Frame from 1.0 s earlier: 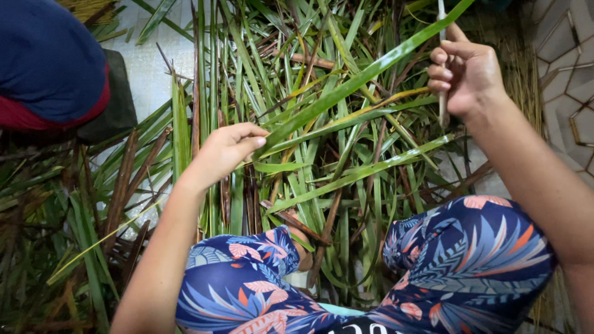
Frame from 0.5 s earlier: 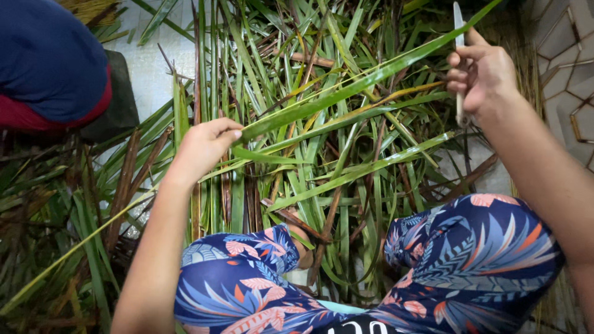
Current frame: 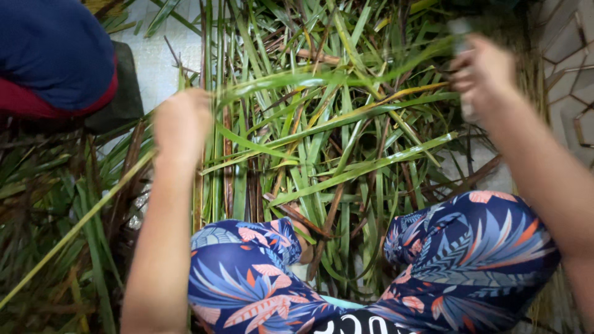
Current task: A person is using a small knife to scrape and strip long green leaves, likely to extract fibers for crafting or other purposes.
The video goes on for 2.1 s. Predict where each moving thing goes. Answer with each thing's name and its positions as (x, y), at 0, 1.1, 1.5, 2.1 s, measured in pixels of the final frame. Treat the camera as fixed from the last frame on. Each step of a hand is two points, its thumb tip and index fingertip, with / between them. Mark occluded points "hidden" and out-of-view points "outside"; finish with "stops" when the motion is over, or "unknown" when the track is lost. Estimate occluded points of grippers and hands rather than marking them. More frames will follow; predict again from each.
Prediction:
small knife: (463, 70) (420, 53) (344, 94) (328, 84)
long green palm leaf with thin midrib: (246, 88) (290, 82) (228, 71) (218, 87)
left hand: (203, 101)/(207, 102) (254, 99)/(256, 116) (257, 64)/(275, 57) (237, 66)/(250, 59)
right hand: (471, 54)/(472, 42) (413, 15)/(405, 22) (335, 77)/(327, 80) (327, 93)/(307, 76)

